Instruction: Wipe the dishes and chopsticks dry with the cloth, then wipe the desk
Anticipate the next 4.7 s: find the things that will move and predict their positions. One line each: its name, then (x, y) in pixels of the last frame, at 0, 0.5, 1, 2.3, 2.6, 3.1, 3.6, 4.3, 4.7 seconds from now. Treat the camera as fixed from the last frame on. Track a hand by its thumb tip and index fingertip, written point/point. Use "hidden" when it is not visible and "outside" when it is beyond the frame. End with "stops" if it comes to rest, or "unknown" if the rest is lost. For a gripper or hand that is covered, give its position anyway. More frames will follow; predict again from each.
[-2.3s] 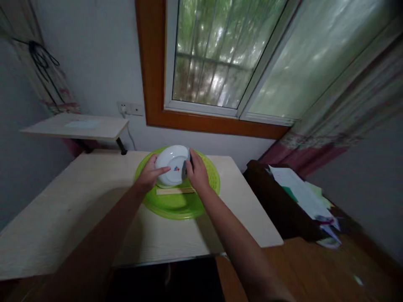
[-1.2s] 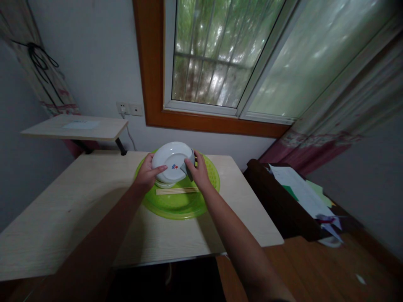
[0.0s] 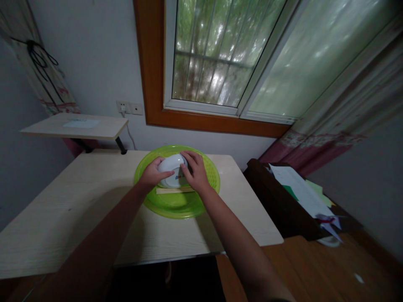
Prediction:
small white plate with flower print: (175, 170) (175, 171) (175, 172) (172, 167) (174, 171) (171, 168) (168, 165) (170, 167) (167, 164)
left hand: (175, 173)/(168, 165) (174, 173)/(169, 164) (175, 174)/(170, 164) (170, 167)/(163, 159) (173, 171)/(167, 162) (169, 166)/(163, 158) (167, 163)/(160, 156) (169, 165)/(162, 157) (163, 160)/(155, 155)
right hand: (183, 165)/(180, 153) (187, 162)/(184, 154) (183, 164)/(181, 155) (189, 160)/(186, 150) (181, 167)/(178, 153) (184, 163)/(180, 150) (187, 162)/(183, 150) (180, 166)/(175, 152) (184, 163)/(181, 151)

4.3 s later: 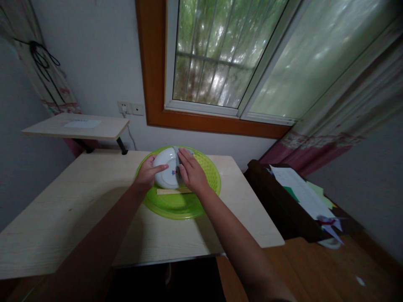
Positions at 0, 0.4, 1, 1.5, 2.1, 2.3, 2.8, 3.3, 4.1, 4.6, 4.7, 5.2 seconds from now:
small white plate with flower print: (170, 168) (167, 164) (171, 172) (169, 162) (174, 164) (174, 166) (174, 169) (174, 173) (173, 173) (175, 172) (175, 172) (174, 177)
gray cloth: (180, 161) (180, 163) (177, 163) (183, 165) (188, 163) (188, 162) (186, 163) (179, 162) (178, 162) (186, 163) (186, 164) (179, 163)
left hand: (169, 166)/(163, 157) (164, 161)/(156, 156) (171, 170)/(168, 160) (161, 161)/(155, 155) (167, 164)/(162, 155) (169, 166)/(164, 157) (173, 172)/(167, 162) (175, 174)/(169, 164) (174, 173)/(168, 163) (174, 174)/(170, 164) (174, 174)/(170, 164) (178, 177)/(173, 167)
right hand: (181, 166)/(176, 152) (185, 163)/(181, 152) (176, 171)/(169, 158) (185, 162)/(186, 151) (189, 159)/(190, 150) (191, 159)/(191, 150) (189, 162)/(185, 149) (178, 169)/(170, 157) (177, 171)/(169, 159) (190, 160)/(185, 152) (189, 160)/(184, 152) (178, 168)/(172, 160)

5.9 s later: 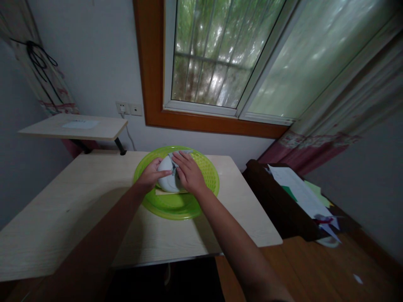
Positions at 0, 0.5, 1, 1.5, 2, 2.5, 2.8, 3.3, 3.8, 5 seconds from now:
small white plate with flower print: (172, 174) (171, 167) (173, 176) (173, 169) (171, 173) (169, 166) (171, 169) (173, 170) (169, 163) (166, 161)
gray cloth: (178, 163) (183, 160) (177, 163) (186, 162) (175, 161) (181, 162) (179, 161) (182, 163) (182, 164) (178, 162)
left hand: (173, 172)/(166, 163) (169, 167)/(162, 159) (174, 175)/(169, 166) (171, 170)/(164, 161) (172, 171)/(166, 162) (168, 165)/(161, 158) (170, 169)/(164, 160) (172, 172)/(166, 163) (164, 163)/(156, 156) (156, 156)/(154, 154)
right hand: (178, 169)/(170, 158) (187, 161)/(183, 150) (176, 170)/(168, 161) (190, 160)/(187, 152) (175, 172)/(166, 162) (184, 163)/(181, 152) (180, 166)/(174, 155) (185, 162)/(181, 151) (189, 159)/(185, 151) (178, 167)/(175, 160)

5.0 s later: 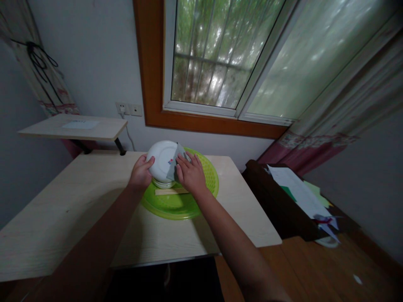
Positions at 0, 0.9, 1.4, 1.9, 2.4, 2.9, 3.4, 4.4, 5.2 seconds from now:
gray cloth: (177, 162) (170, 167) (172, 167) (169, 169) (174, 170) (169, 170) (169, 168) (167, 173) (176, 160)
right hand: (177, 167)/(174, 160) (174, 170)/(170, 158) (174, 173)/(170, 169) (171, 174)/(164, 163) (179, 167)/(176, 163) (169, 179)/(163, 173) (175, 169)/(171, 157) (170, 177)/(162, 165) (184, 162)/(185, 150)

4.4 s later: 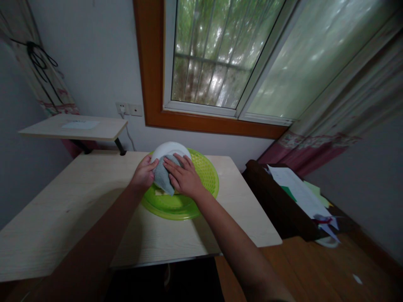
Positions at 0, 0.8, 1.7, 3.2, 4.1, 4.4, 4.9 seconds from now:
small white plate with flower print: hidden (171, 163) (173, 167) (175, 170) (173, 175) (174, 172) (170, 163)
gray cloth: (167, 173) (177, 161) (185, 157) (192, 160) (173, 166) (180, 159) (188, 165)
right hand: (170, 177)/(162, 165) (185, 162)/(185, 150) (191, 158)/(189, 152) (197, 162)/(193, 155) (173, 172)/(168, 159) (185, 161)/(183, 151) (192, 157)/(189, 152)

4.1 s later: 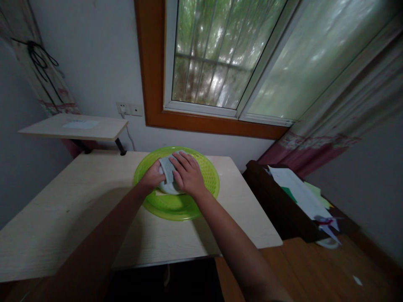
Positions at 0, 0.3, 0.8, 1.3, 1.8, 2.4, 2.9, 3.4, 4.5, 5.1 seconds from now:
small white plate with flower print: (173, 175) (174, 172) (170, 164) (175, 169) (176, 169) (175, 168) (173, 172) (175, 172) (172, 166) (169, 164)
gray cloth: (173, 166) (181, 159) (188, 165) (191, 160) (197, 156) (190, 159) (177, 165) (185, 162) (188, 167) (188, 161)
left hand: (174, 174)/(170, 162) (173, 173)/(167, 162) (164, 164)/(156, 157) (171, 171)/(163, 160) (171, 173)/(164, 160) (171, 173)/(164, 160) (174, 176)/(171, 163) (175, 177)/(171, 163) (165, 163)/(159, 158) (158, 158)/(157, 156)
right hand: (174, 172)/(168, 159) (186, 162)/(184, 151) (192, 158)/(189, 153) (196, 158)/(192, 153) (201, 158)/(197, 155) (196, 161)/(191, 155) (175, 174)/(169, 161) (190, 161)/(185, 152) (191, 158)/(189, 153) (192, 158)/(187, 157)

